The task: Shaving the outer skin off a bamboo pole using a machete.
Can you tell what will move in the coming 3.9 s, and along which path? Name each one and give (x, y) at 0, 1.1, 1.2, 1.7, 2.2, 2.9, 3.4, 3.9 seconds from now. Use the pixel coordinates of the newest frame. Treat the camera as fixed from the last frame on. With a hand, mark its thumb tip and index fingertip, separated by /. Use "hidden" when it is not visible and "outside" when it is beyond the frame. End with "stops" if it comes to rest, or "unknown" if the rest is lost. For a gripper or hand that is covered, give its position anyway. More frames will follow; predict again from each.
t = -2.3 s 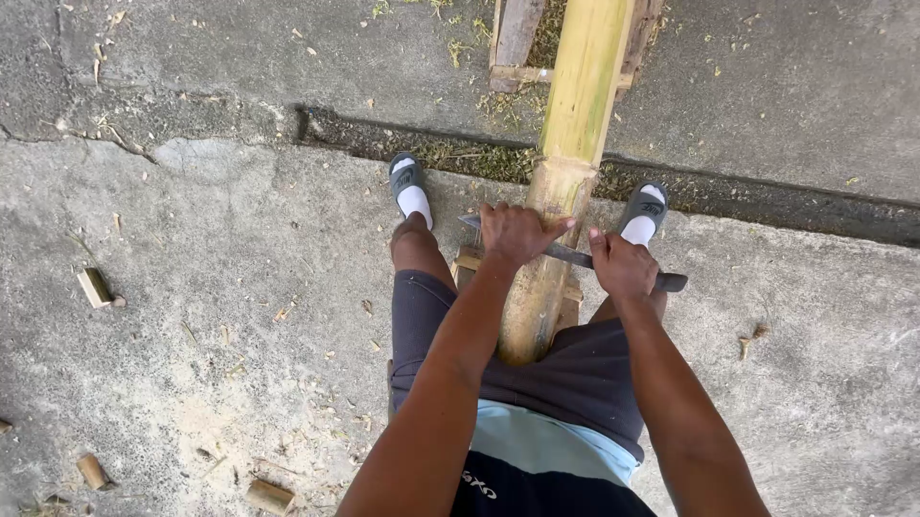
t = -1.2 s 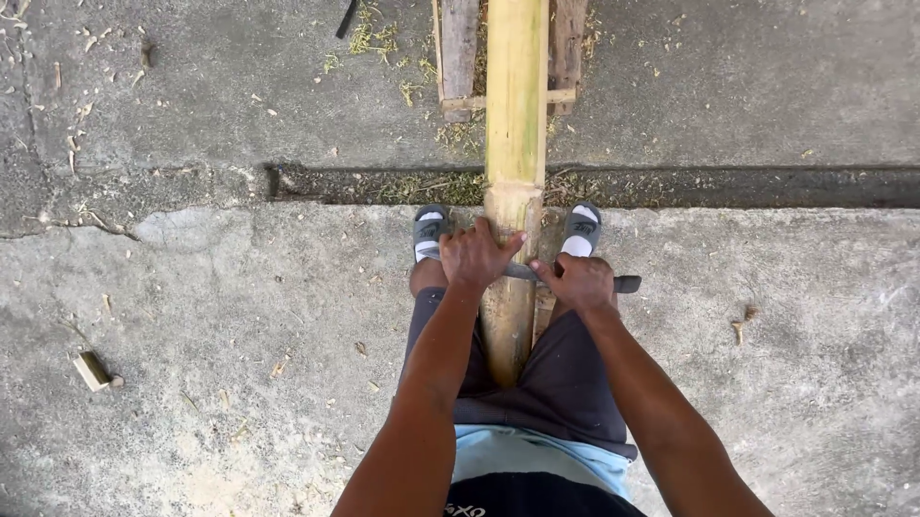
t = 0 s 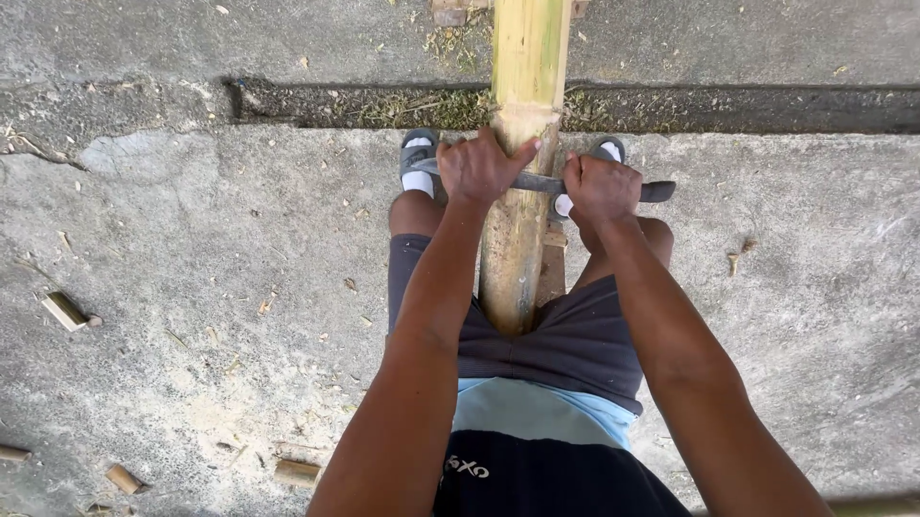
dark steel machete: (543, 184) (522, 203) (513, 214) (494, 225) (501, 222) (500, 224) (506, 169) (501, 138)
left hand: (538, 143)/(490, 149) (516, 169)/(474, 161) (500, 181)/(464, 172) (429, 152)/(449, 147) (428, 135)/(453, 169) (419, 162)/(448, 178) (431, 97)/(456, 112) (422, 43)/(450, 73)
right hand: (570, 155)/(581, 179) (560, 220)/(583, 200) (558, 237)/(571, 231) (545, 255)/(554, 264) (544, 254)/(553, 260) (549, 249)/(557, 264) (557, 198)/(563, 214) (555, 175)/(559, 195)

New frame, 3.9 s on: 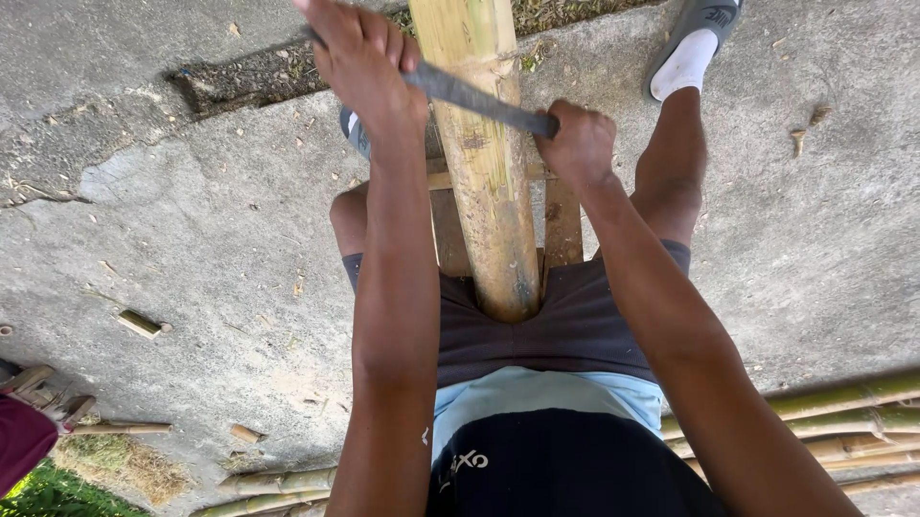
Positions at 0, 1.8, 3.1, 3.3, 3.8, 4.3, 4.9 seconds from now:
dark steel machete: (460, 93) (464, 54) (484, 160) (483, 140) (470, 151) (467, 153) (474, 159)
right hand: (543, 110)/(553, 133) (553, 80)/(564, 93) (541, 158)/(552, 169) (538, 152)/(550, 162) (535, 156)/(546, 168) (536, 149)/(544, 161) (542, 154)/(550, 161)

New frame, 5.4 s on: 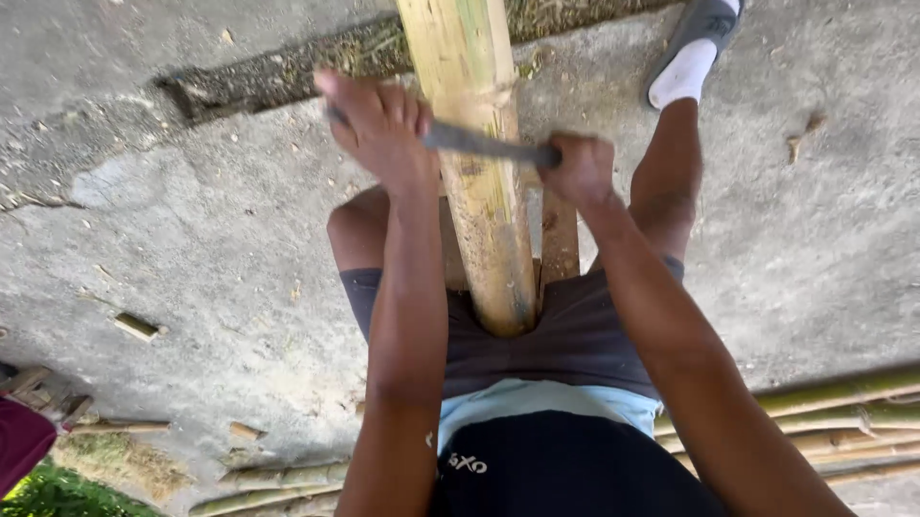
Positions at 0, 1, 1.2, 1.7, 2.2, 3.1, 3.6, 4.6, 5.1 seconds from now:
dark steel machete: (467, 141) (456, 89) (476, 120) (481, 45) (474, 43) (492, 96) (510, 152) (502, 110) (494, 12)
left hand: (332, 112)/(381, 127) (328, 40)/(283, 29) (444, 79)/(389, 32) (464, 32)/(398, 57) (447, 31)/(390, 75) (463, 96)/(416, 122) (493, 148)/(445, 172) (479, 95)/(434, 120) (468, 2)/(413, 38)
right hand: (539, 155)/(545, 161) (531, 125)/(544, 132) (544, 115)/(553, 130) (568, 40)/(578, 39) unknown

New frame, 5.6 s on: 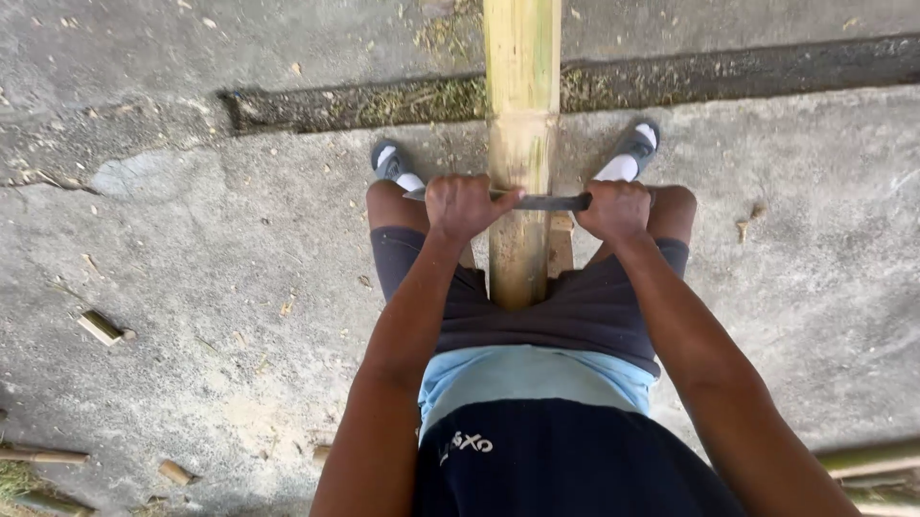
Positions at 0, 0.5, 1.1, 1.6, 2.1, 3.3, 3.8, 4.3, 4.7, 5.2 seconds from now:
dark steel machete: (529, 201) (531, 201) (534, 93) outside (515, 8) (513, 70) (516, 80) (519, 96) (514, 82) (518, 85)
left hand: (521, 192)/(477, 208) (524, 196)/(480, 195) (519, 80)/(472, 94) unknown
right hand: (584, 198)/(591, 199) (583, 209)/(590, 206) (585, 93)/(600, 100) outside (537, 16)/(564, 20) (538, 78)/(570, 94) (543, 87)/(566, 105) (545, 98)/(570, 116) (545, 95)/(566, 114) (545, 97)/(576, 111)

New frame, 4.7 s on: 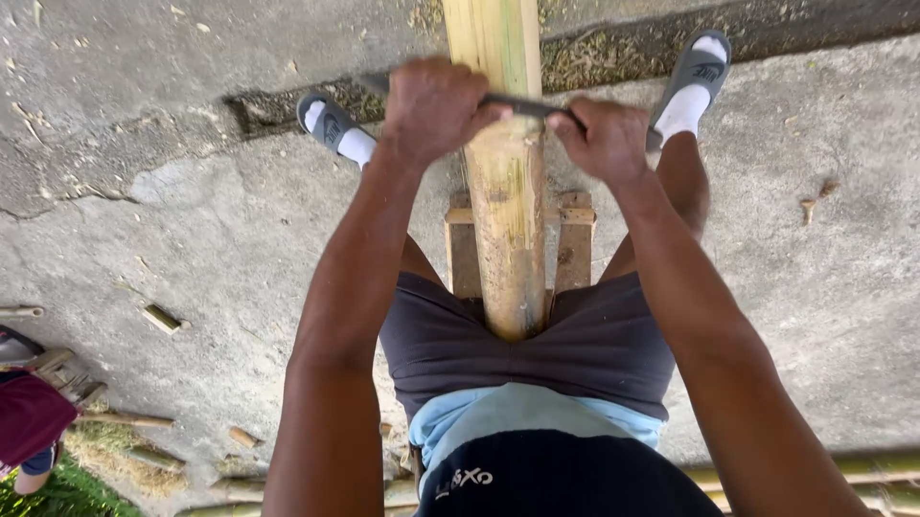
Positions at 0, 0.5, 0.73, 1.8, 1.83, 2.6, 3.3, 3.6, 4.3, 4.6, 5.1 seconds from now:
dark steel machete: (513, 105) (519, 108) (523, 80) (539, 101) (537, 102) (541, 90) (535, 105) (531, 89) (532, 76) (536, 96) (534, 91)
left hand: (512, 119)/(463, 113) (507, 128)/(464, 126) (508, 96)/(460, 98) (510, 110)/(476, 109) (509, 110)/(476, 108) (514, 106)/(484, 98) (504, 118)/(475, 110) (496, 103)/(476, 101) (495, 100)/(479, 98) (493, 109)/(480, 108) (503, 113)/(485, 115)
right hand: (551, 117)/(579, 132) (552, 118)/(590, 131) (549, 87)/(589, 101) (564, 104)/(605, 112) (560, 102)/(600, 107) (571, 98)/(617, 109) (551, 104)/(596, 109) (530, 90)/(580, 89) (525, 84)/(570, 80) (527, 101)/(575, 101) (536, 101)/(580, 100)

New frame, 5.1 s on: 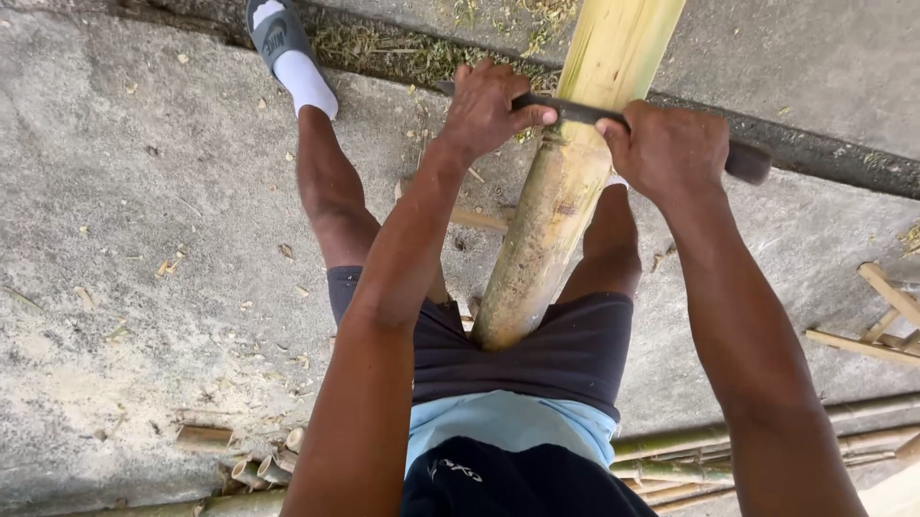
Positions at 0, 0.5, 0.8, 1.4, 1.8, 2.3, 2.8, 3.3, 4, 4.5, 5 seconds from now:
dark steel machete: (595, 116) (571, 195) (560, 222) (564, 176) (559, 198) (544, 255) (577, 123) (552, 215) (569, 164) (555, 201) (542, 243)
left hand: (556, 125)/(521, 116) (546, 200)/(512, 177) (543, 230)/(515, 209) (546, 177)/(507, 161) (544, 200)/(505, 189) (532, 260)/(493, 250) unknown
right hand: (603, 129)/(637, 142) (579, 207)/(606, 216) (572, 232)/(589, 238) (573, 183)/(591, 193) (569, 204)/(589, 216) (554, 256)/(575, 264) (593, 150)/(603, 140) (556, 219)/(575, 233) (577, 174)/(596, 188) (559, 208)/(577, 218) (550, 248)/(566, 254)

